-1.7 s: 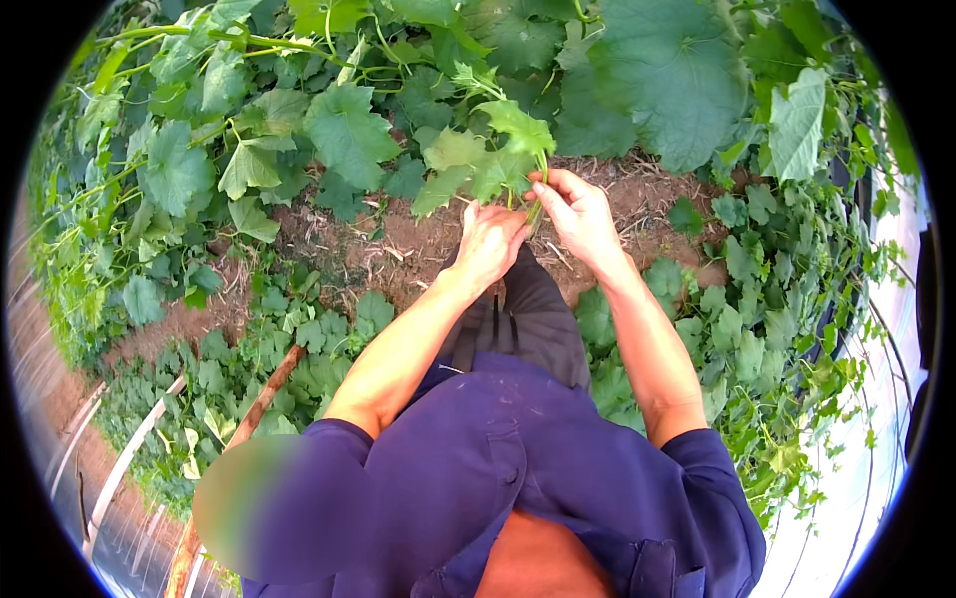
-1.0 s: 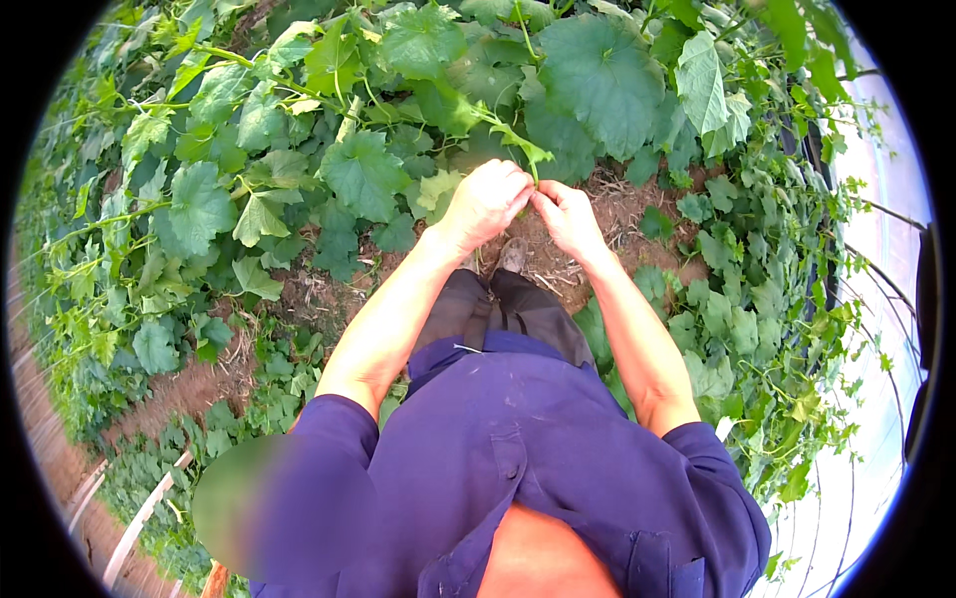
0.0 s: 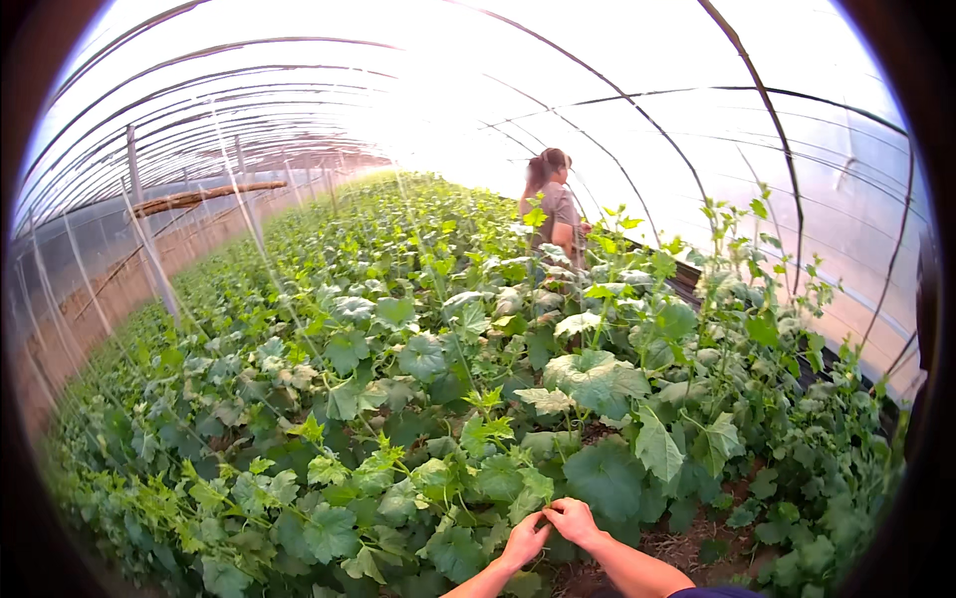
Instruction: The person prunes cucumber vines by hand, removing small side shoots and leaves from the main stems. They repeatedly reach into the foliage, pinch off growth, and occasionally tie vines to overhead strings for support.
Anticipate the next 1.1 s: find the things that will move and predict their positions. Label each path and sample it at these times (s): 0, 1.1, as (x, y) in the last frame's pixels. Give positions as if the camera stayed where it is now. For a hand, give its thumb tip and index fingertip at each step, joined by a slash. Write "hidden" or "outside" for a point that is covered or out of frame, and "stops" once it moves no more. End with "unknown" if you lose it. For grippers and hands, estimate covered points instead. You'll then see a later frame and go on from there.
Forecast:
leafy cucumber vine shoot: (538, 493) (553, 458)
left hand: (551, 525)/(547, 514) (579, 479)/(575, 474)
right hand: (548, 512)/(552, 508) (573, 463)/(574, 463)

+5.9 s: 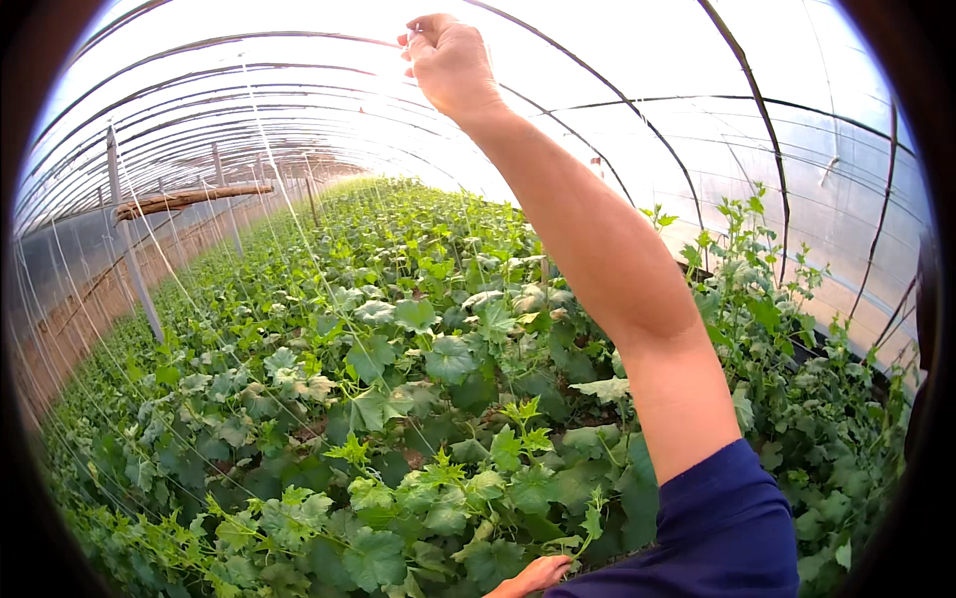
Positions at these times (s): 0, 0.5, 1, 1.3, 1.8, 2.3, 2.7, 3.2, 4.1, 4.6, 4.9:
leafy cucumber vine shoot: hidden (559, 519) (573, 526) (572, 520) (583, 513) (571, 474) (582, 489) (578, 489) (600, 500) (578, 487) (546, 470)
thin pale green support string: hidden hidden hidden hidden hidden hidden hidden hidden (658, 542) (629, 530) (624, 509)
right hand: (417, 32)/(410, 30) (597, 100)/(590, 92) (670, 99)/(665, 92) (679, 97)/(677, 86) (608, 72)/(594, 66) (643, 75)/(634, 69) (705, 524)/(707, 524) (709, 559)/(712, 565) (629, 500)/(627, 499) (629, 499)/(622, 496) (695, 533)/(695, 536)

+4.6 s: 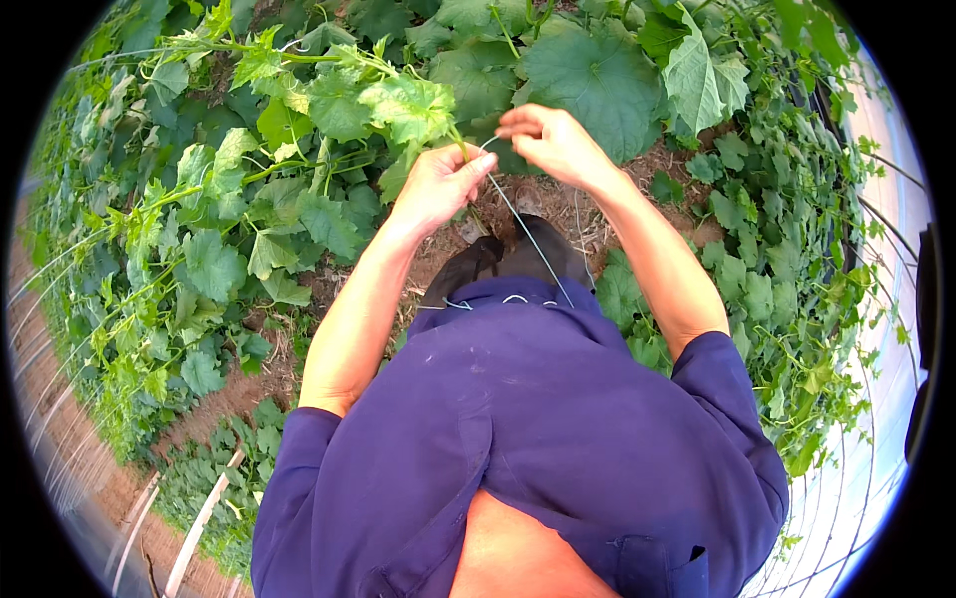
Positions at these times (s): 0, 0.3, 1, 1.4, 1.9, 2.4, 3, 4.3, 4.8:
leafy cucumber vine shoot: (418, 112) (351, 91) (509, 140) (445, 114) (404, 144) (409, 155) (404, 164) (402, 157) (418, 109)
thin pale green support string: (505, 199) (511, 147) (836, 57) hidden hidden hidden hidden outside outside
left hand: (491, 158)/(491, 164) (442, 112)/(449, 123) (552, 198)/(545, 192) (539, 104)/(533, 109) (486, 112)/(485, 115) (484, 112)/(486, 115) (473, 104)/(476, 108) (491, 111)/(488, 120) (419, 79)/(450, 74)
right hand: (512, 142)/(506, 129) (613, 213)/(613, 215) unknown

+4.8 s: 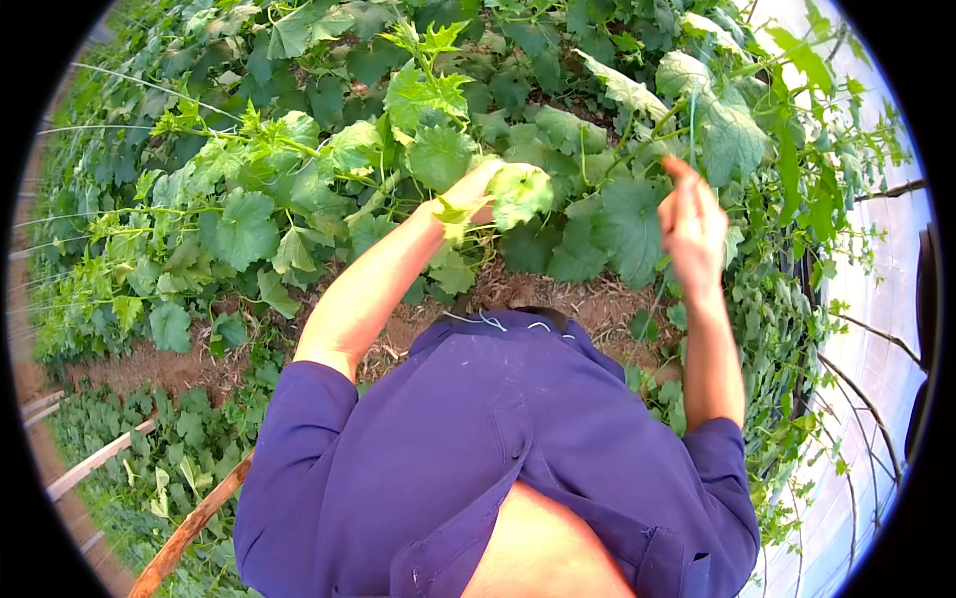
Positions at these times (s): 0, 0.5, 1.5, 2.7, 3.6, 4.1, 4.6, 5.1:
leafy cucumber vine shoot: (511, 194) (599, 163) (530, 186) (576, 189) (548, 117) (550, 131) (525, 132) (539, 157)
thin pale green support string: (692, 149) (633, 251) (528, 103) (573, 100) (605, 69) (589, 52) (569, 50) (587, 70)
left hand: (525, 173)/(544, 179) (564, 157)/(566, 157) (519, 162)/(524, 157) (540, 191)/(550, 173) (535, 161)/(530, 163) (531, 171)/(528, 165) (533, 150)/(515, 158) (535, 182)/(535, 168)
right hand: (684, 175)/(668, 159) outside (541, 189)/(536, 176) (548, 195)/(545, 182) (549, 143)/(551, 138) (553, 107)/(540, 102) (531, 129)/(540, 123) (583, 117)/(569, 108)

